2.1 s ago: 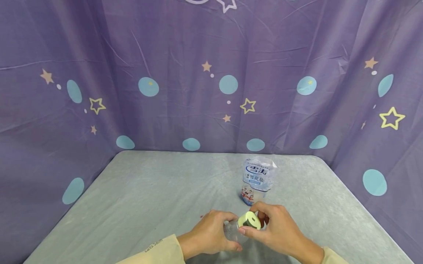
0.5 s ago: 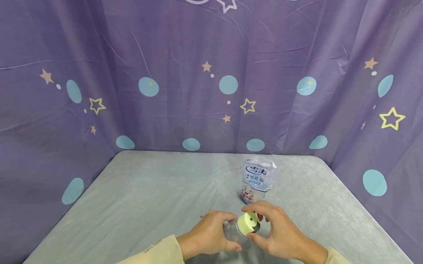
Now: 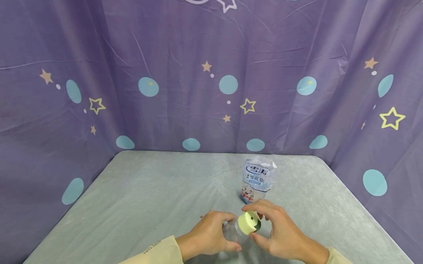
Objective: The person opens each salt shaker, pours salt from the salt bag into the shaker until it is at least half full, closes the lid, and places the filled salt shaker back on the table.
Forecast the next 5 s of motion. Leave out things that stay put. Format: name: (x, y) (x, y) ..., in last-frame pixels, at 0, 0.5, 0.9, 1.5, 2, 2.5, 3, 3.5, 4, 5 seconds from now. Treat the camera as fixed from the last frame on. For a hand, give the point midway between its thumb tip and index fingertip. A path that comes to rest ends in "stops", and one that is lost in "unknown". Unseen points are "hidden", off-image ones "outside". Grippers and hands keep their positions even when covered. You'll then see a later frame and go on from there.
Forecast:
light green shaker lid: (249, 223) (251, 221) (252, 220) (257, 222) (259, 224) (261, 227) (264, 233) (268, 242) (272, 248) (272, 253)
left hand: (238, 238) (234, 239) (231, 238) (229, 238) (223, 233) (210, 227) (204, 224) (199, 222) (195, 218) (193, 216)
right hand: (241, 223) (242, 221) (244, 220) (247, 222) (249, 224) (252, 229) (256, 238) (259, 246) (262, 252) (262, 246)

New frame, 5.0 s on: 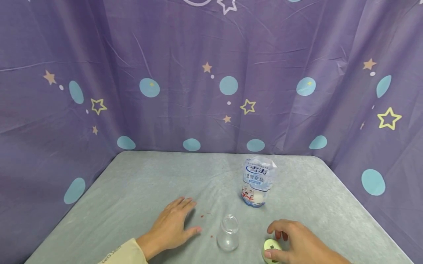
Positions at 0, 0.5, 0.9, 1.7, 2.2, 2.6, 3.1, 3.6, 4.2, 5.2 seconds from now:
left hand: (194, 215) (194, 213) (194, 211) (203, 197) (208, 190) (213, 185) (221, 180) (229, 176) (235, 171) (245, 163)
right hand: (262, 245) (264, 231) (266, 225) (266, 221) (266, 220) (266, 218) (265, 215) (266, 211) (265, 208) (265, 201)

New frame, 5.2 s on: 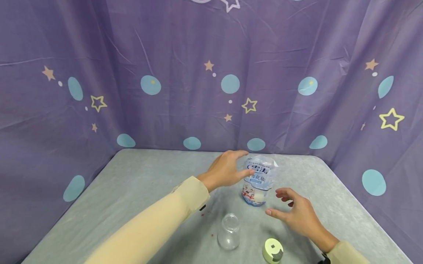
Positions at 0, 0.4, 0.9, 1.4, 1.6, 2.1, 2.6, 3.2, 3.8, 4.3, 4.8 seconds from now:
blue and white salt bag: (258, 181) (258, 181) (258, 181) (258, 181) (258, 181) (258, 182) (258, 184) (258, 185) (259, 187) (258, 190) (258, 192)
left hand: (247, 162) (248, 160) (253, 158) (256, 159) (255, 160) (254, 163) (254, 165) (246, 166) (238, 171) (232, 174) (227, 179)
right hand: (266, 200) (265, 197) (263, 195) (258, 196) (256, 198) (254, 203) (253, 202) (255, 202) (260, 203) (264, 206) (268, 211)

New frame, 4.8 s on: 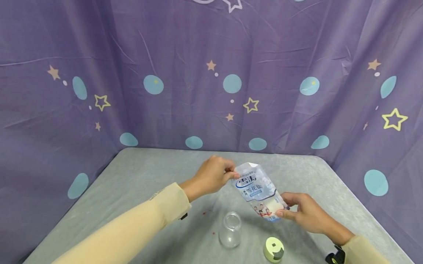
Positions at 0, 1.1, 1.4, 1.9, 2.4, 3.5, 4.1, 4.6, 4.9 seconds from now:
blue and white salt bag: (259, 191) (261, 194) (262, 195) (262, 197) (263, 198) (263, 201) stops
left hand: (229, 178) (228, 190) (228, 191) (229, 194) (228, 198) (224, 206) (224, 210) stops
right hand: (269, 210) (278, 207) (279, 206) (281, 205) (284, 204) (285, 202) (285, 201) stops

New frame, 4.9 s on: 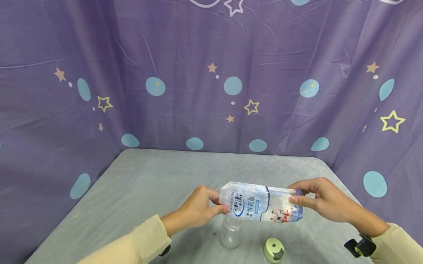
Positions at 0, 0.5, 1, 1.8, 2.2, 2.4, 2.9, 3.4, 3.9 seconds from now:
right hand: (282, 198) (281, 197) (281, 194) (278, 193) stops

